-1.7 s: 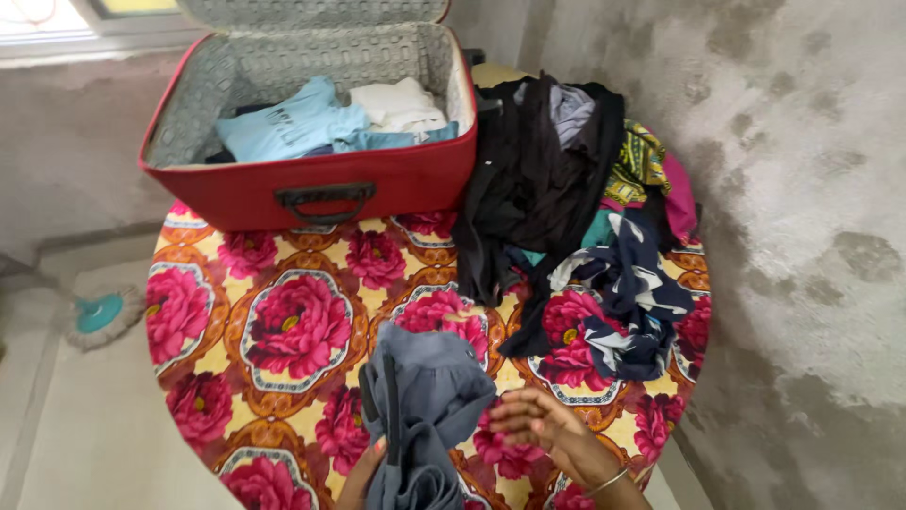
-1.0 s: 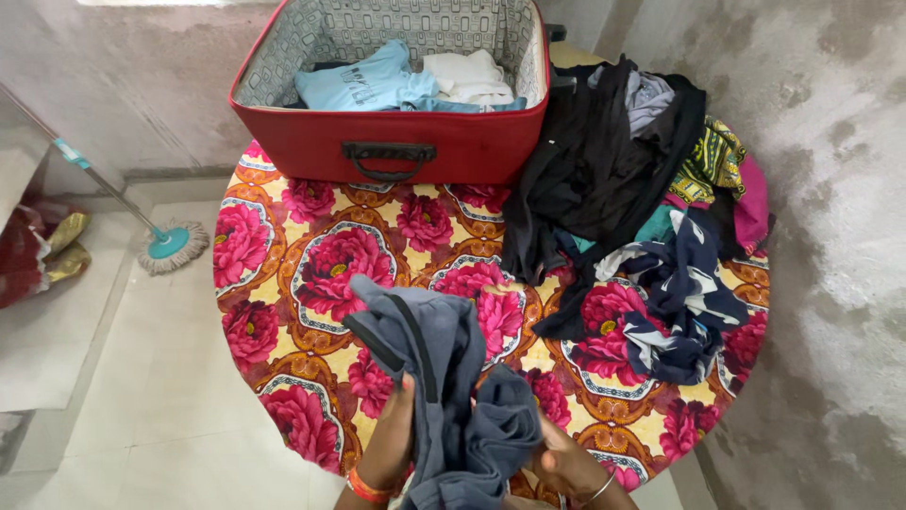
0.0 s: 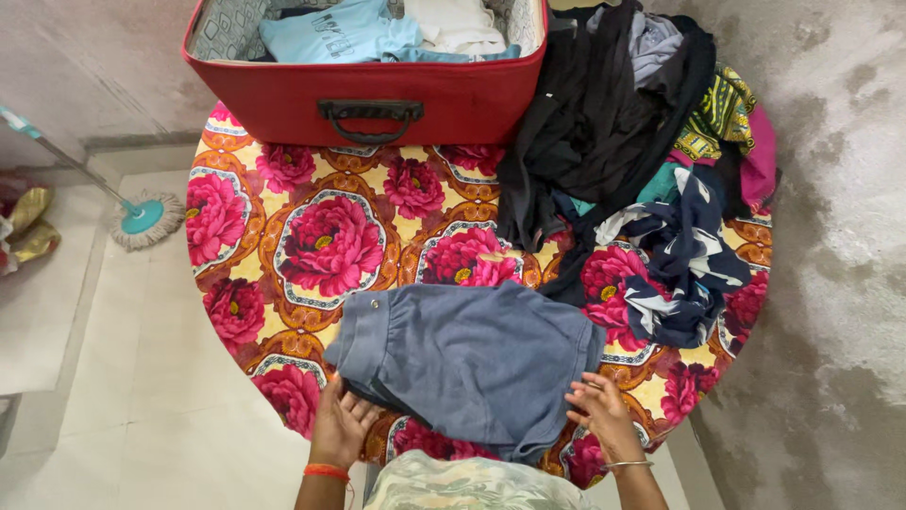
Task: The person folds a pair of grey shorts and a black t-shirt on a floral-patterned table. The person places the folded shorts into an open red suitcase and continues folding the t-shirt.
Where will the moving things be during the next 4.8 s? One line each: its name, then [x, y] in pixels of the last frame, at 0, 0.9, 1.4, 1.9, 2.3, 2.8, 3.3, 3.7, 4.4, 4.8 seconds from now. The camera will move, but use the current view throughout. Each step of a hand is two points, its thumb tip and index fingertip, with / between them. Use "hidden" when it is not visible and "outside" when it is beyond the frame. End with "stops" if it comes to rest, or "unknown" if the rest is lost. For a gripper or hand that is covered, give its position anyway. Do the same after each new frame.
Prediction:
grey shorts: [467, 366] [473, 349] [473, 355] [520, 280] [511, 270] [449, 322] [437, 319] [442, 325] stops
left hand: [329, 373]/[351, 362] [356, 334]/[363, 329] [411, 341]/[405, 309] [277, 284]/[248, 273] [194, 191]/[114, 157] [408, 352]/[371, 302] [412, 382]/[376, 333] [411, 380]/[375, 335] [453, 396]/[422, 348] [454, 394]/[424, 346]
right hand: [580, 388]/[584, 371] [504, 431]/[506, 395] [528, 318]/[530, 297] [800, 251]/[774, 226] [703, 140]/[683, 151] [571, 303]/[574, 289] [526, 340]/[538, 309] [486, 373]/[502, 328] [486, 373]/[503, 328] [491, 360]/[509, 317]

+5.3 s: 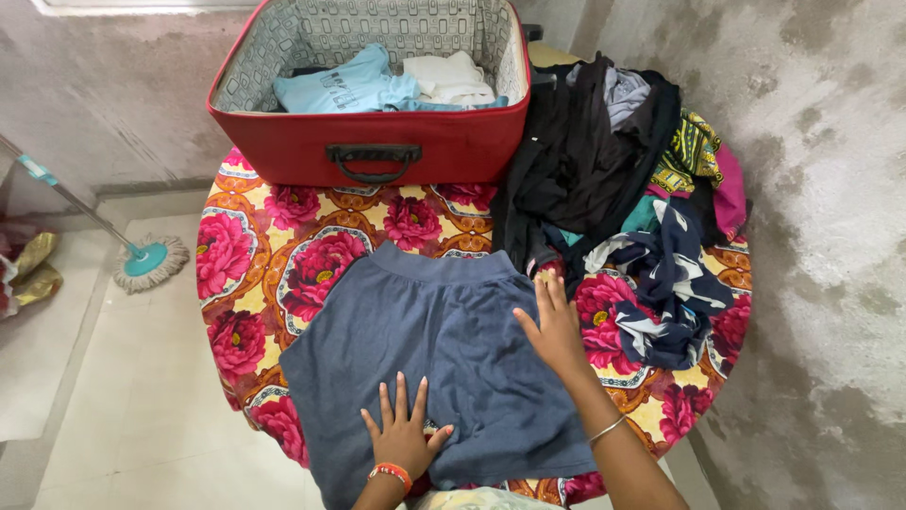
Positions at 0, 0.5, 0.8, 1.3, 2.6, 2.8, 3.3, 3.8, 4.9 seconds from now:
grey shorts: [436, 363] [441, 367] [439, 362] [441, 360] [444, 361] [443, 361] [443, 357] [442, 349] [435, 333]
left hand: [452, 430]/[423, 382] [453, 428]/[425, 380] [453, 427]/[426, 380] [454, 427]/[427, 380] [441, 436]/[422, 390] [411, 449]/[395, 404] [435, 421]/[403, 375] [421, 388]/[396, 352] [405, 368]/[382, 334]
right hand: [516, 315]/[541, 277] [497, 371]/[506, 334] [497, 367]/[506, 332] [516, 395]/[519, 364] [546, 392]/[553, 361] [551, 393]/[556, 361] [486, 414]/[489, 367] [472, 385]/[477, 345] [497, 327]/[504, 290]

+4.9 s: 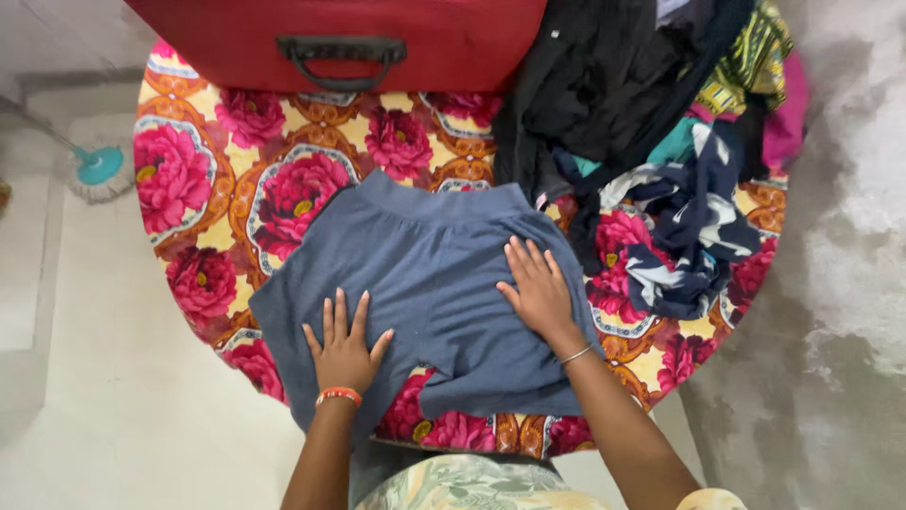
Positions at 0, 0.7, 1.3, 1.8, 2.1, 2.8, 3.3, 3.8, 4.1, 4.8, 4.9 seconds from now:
grey shorts: [425, 295] [435, 306] [466, 277] [459, 282] [445, 289] [430, 332] [438, 335] [435, 317] [445, 310] [438, 323] [443, 323]
left hand: [390, 333]/[363, 294] [281, 421]/[283, 414] [281, 350]/[282, 347] unknown
right hand: [497, 288]/[507, 246] [494, 287]/[503, 250] [533, 298]/[541, 255] [527, 319]/[540, 281] [511, 310]/[518, 270] [499, 315]/[507, 281] [498, 313]/[506, 277] [450, 286]/[455, 247] [488, 264]/[498, 226] [497, 331]/[507, 287] [520, 330]/[533, 289]

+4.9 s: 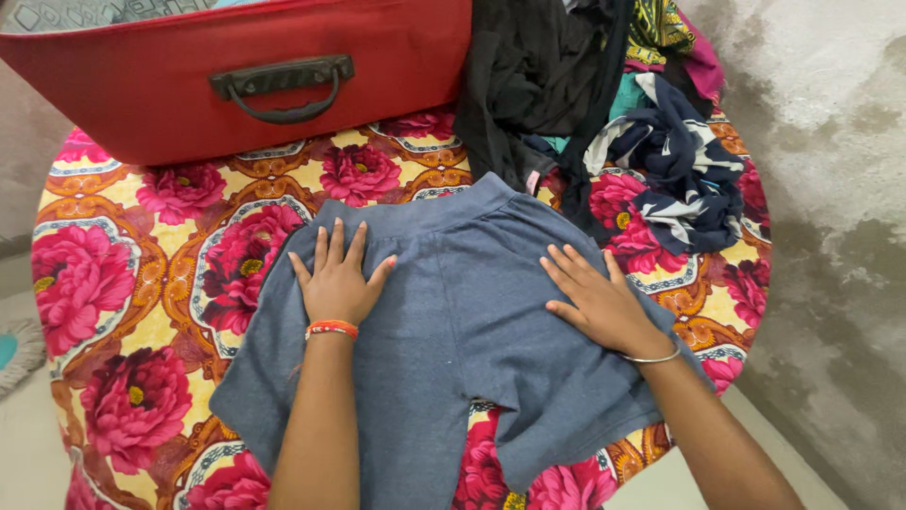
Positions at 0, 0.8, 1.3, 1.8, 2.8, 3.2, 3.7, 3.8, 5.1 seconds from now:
grey shorts: [453, 337] [452, 340] [447, 333] [451, 345] [456, 352] [445, 348] [450, 341] [450, 340] [518, 334]
left hand: [394, 261]/[361, 224] [337, 409]/[306, 369] [242, 427]/[194, 406] [255, 419]/[239, 402] [271, 440]/[261, 420] [256, 441]/[239, 405] outside outside [599, 479]/[609, 481]
right hand: [541, 310]/[537, 260] [603, 431]/[605, 347] [559, 462]/[562, 414] [523, 485]/[521, 447] [559, 472]/[538, 422] [424, 441]/[381, 371] [298, 284]/[279, 254] [299, 279]/[284, 251] [546, 176]/[523, 175]

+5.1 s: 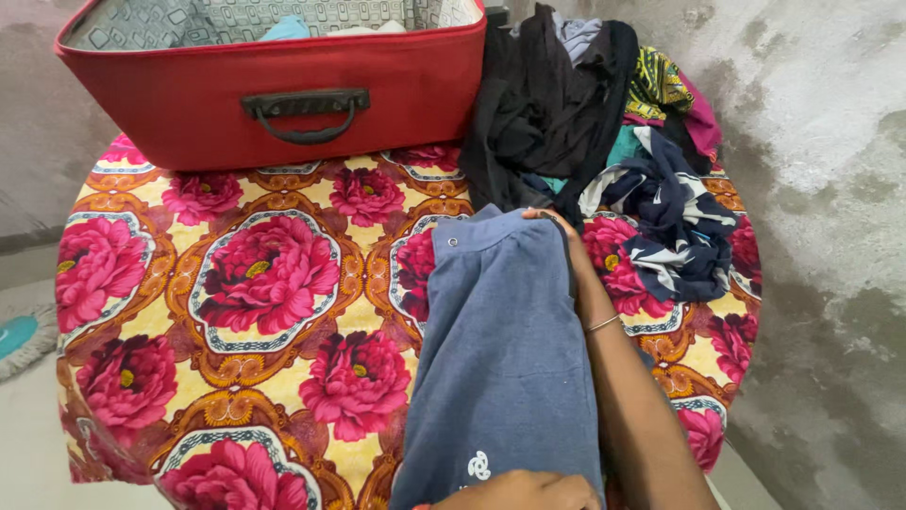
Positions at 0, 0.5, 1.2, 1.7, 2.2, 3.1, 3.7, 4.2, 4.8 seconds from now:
grey shorts: [507, 361] [499, 346] [502, 345] [510, 365] [486, 363] [483, 367] [423, 199] [428, 361] [425, 352]
left hand: outside [579, 398]/[585, 356] [468, 282]/[466, 271] [454, 299]/[448, 215] [416, 258]/[403, 252] [375, 241]/[365, 211] [195, 267]/[174, 243] [223, 463]/[234, 435] [285, 471]/[276, 429]
right hand: [548, 213]/[527, 210] [551, 219]/[540, 226] [506, 260]/[513, 233] [480, 302]/[463, 277] [510, 289]/[501, 272] [496, 351]/[481, 288] [685, 245]/[685, 231] [602, 422]/[574, 394] [612, 381]/[603, 368]

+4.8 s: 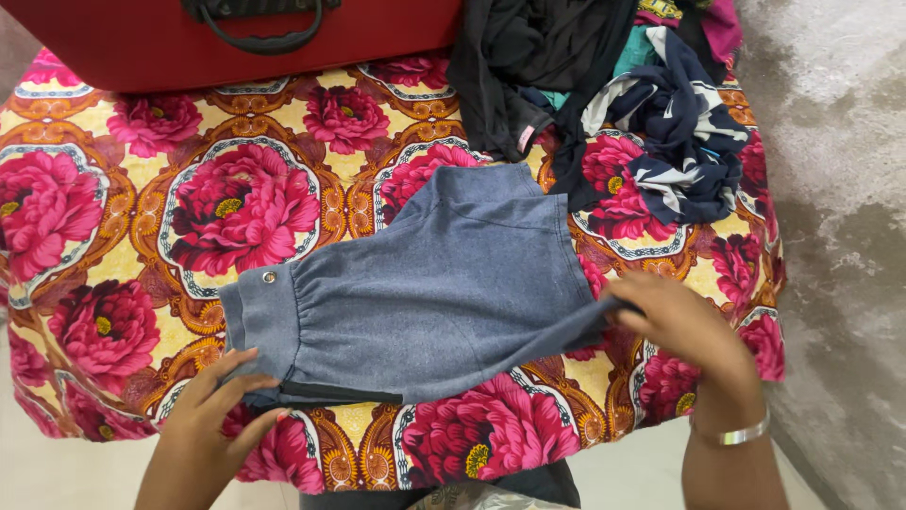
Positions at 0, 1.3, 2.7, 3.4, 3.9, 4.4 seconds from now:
left hand: [285, 420]/[270, 379] [293, 349]/[273, 348] [287, 273]/[270, 251] [393, 297]/[365, 236] [378, 300]/[335, 242] [383, 306]/[338, 249]
right hand: [618, 317]/[609, 305] [611, 291]/[604, 279] [523, 278]/[510, 237] [436, 280]/[427, 223] [468, 239]/[471, 191] [466, 280]/[463, 226]

